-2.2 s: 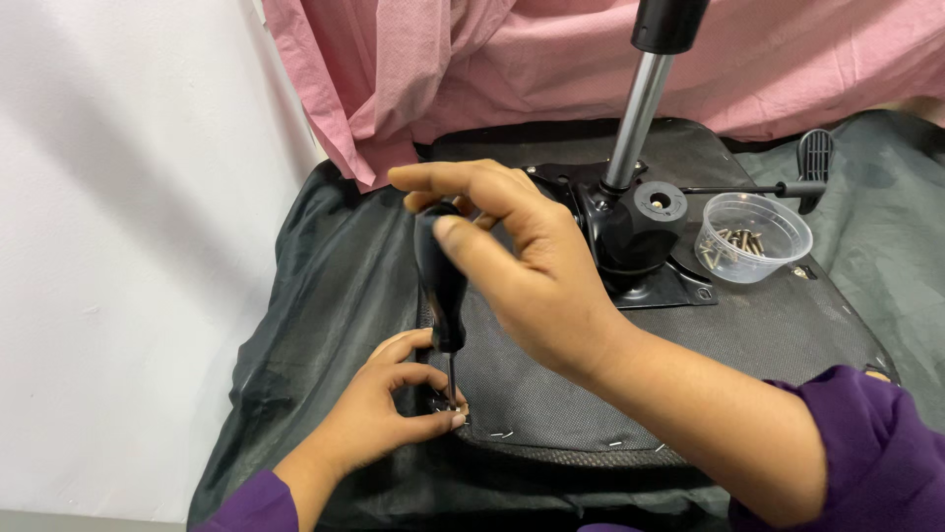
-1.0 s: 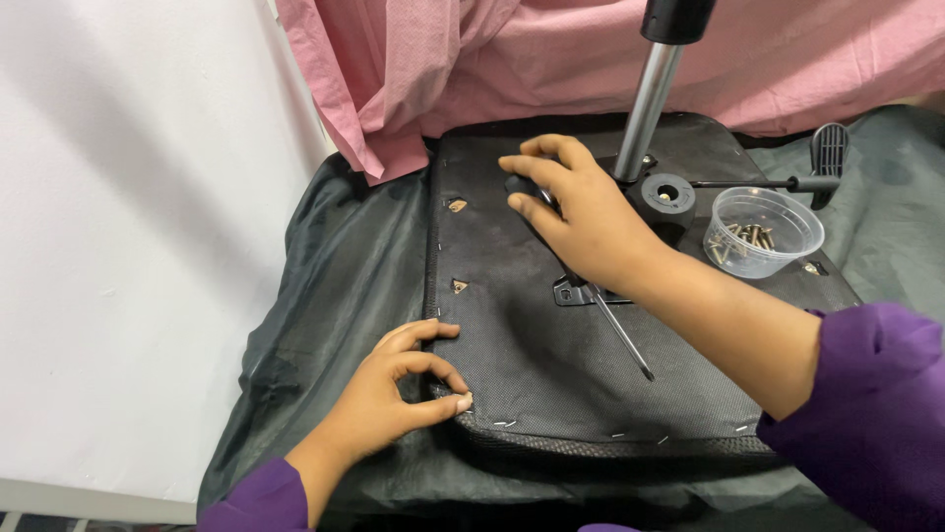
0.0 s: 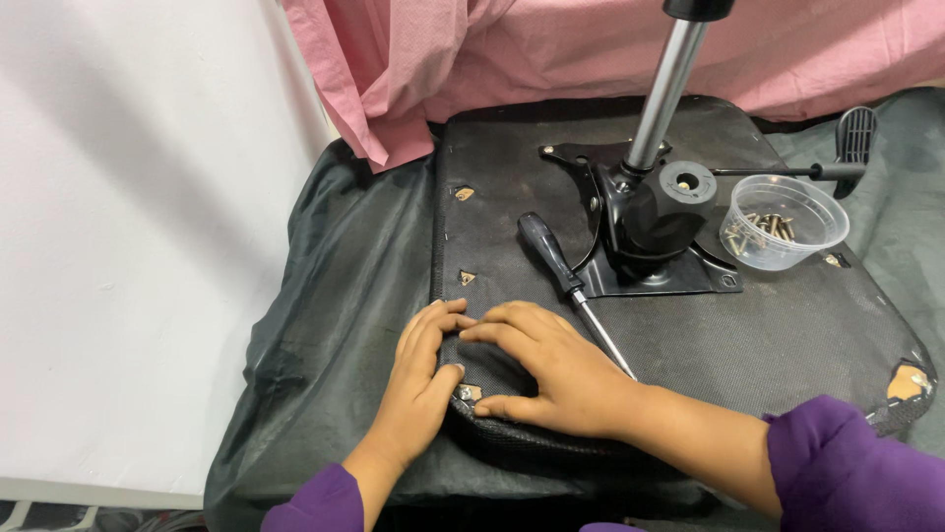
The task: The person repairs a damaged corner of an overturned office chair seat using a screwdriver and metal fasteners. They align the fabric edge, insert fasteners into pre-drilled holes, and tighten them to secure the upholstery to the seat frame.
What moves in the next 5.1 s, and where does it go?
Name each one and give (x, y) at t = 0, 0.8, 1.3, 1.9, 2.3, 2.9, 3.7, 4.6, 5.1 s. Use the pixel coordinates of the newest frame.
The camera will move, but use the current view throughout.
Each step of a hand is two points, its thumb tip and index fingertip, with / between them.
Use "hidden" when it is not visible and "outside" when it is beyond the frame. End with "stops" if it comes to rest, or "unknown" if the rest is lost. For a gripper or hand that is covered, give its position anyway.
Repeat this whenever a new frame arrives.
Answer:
left hand: (457, 369)/(468, 323) (466, 376)/(466, 309) (458, 390)/(470, 302) (470, 373)/(460, 312) (471, 377)/(459, 313) (461, 381)/(462, 311) (464, 380)/(462, 310) (470, 377)/(460, 311) (470, 373)/(461, 310)

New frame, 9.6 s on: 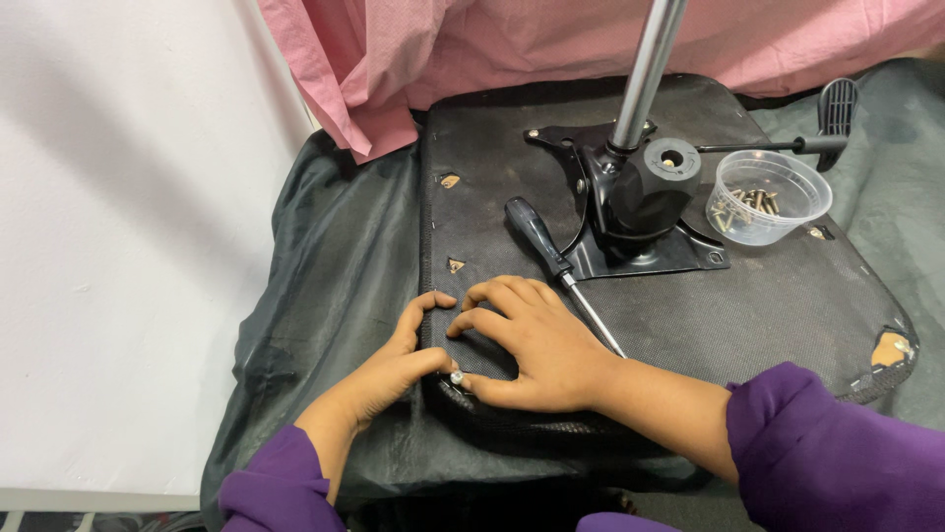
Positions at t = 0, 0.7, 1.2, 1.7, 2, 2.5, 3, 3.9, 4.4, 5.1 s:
left hand: (454, 362)/(450, 299) (455, 354)/(447, 303) (452, 363)/(448, 300) (459, 361)/(449, 298) (458, 361)/(448, 298) (454, 354)/(444, 303) (428, 328)/(451, 302) stops
right hand: (470, 388)/(459, 331) (469, 388)/(457, 335) (468, 388)/(457, 332) (464, 391)/(457, 331) (462, 389)/(455, 331) (462, 389)/(456, 333) (462, 402)/(469, 352) (462, 396)/(449, 372) (459, 393)/(447, 377) (460, 400)/(438, 384)

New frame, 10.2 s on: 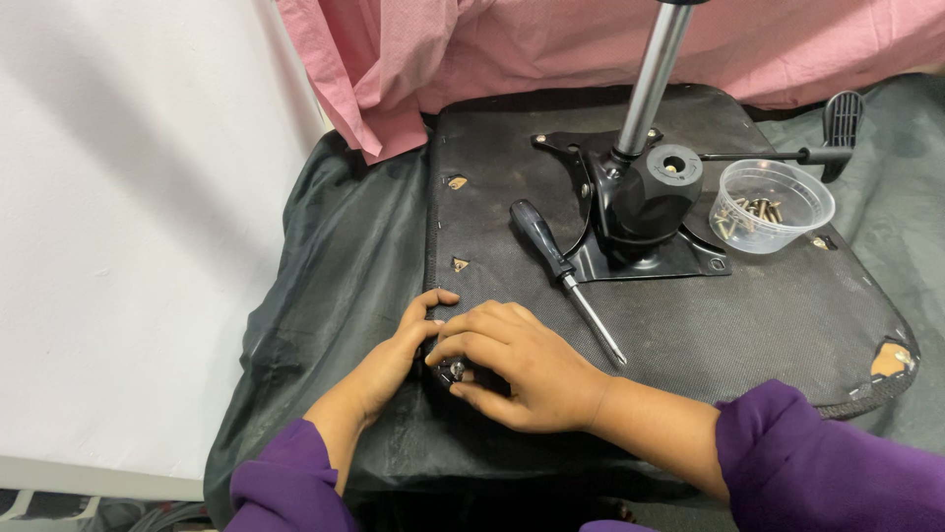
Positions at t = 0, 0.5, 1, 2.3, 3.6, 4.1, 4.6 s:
silver screw: (456, 368) (456, 369) (456, 366) (453, 365) (455, 361) (448, 368) (472, 315)
right hand: (466, 390)/(440, 370) (453, 398)/(438, 353) (457, 386)/(434, 324) (453, 394)/(450, 366) (452, 395)/(462, 364) (453, 393)/(461, 365) (474, 331)/(461, 305)

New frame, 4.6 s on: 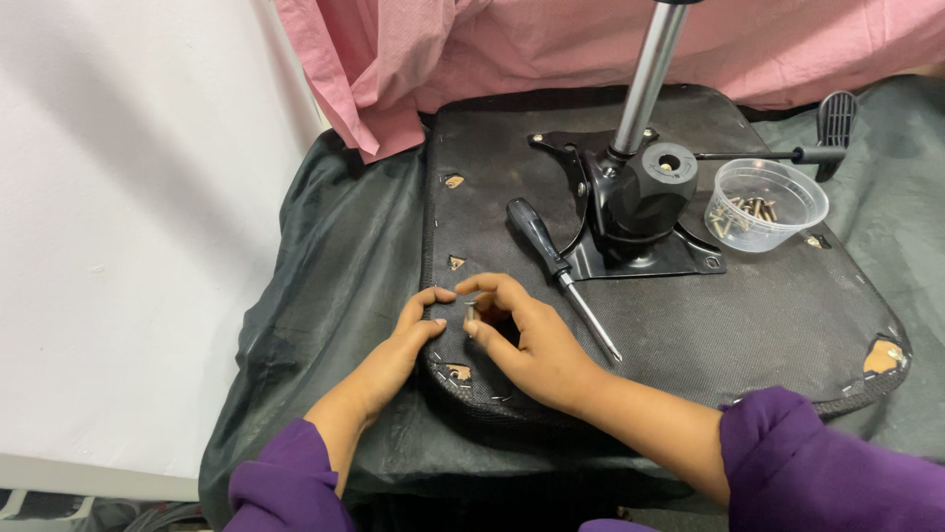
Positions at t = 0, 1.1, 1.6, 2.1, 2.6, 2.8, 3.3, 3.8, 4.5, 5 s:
black-handled screwdriver: (560, 270) (560, 270) (598, 257) (699, 221) (666, 238) (704, 236) outside outside outside outside
left hand: (435, 325)/(450, 300) (504, 270)/(442, 253) (496, 271)/(455, 231) (525, 223)/(490, 199) (528, 239)/(492, 238) (556, 244)/(526, 246) (681, 217)/(642, 226) (835, 181)/(769, 148) (717, 292)/(646, 237) (735, 318)/(672, 257)
right hand: (471, 331)/(459, 305) (696, 229)/(711, 165) (732, 232)/(738, 175) (735, 247)/(729, 188) (754, 243)/(742, 191) (762, 243)/(751, 192) (781, 254)/(762, 214) (825, 211)/(792, 170) (877, 117)/(853, 157) (819, 133)/(797, 154)

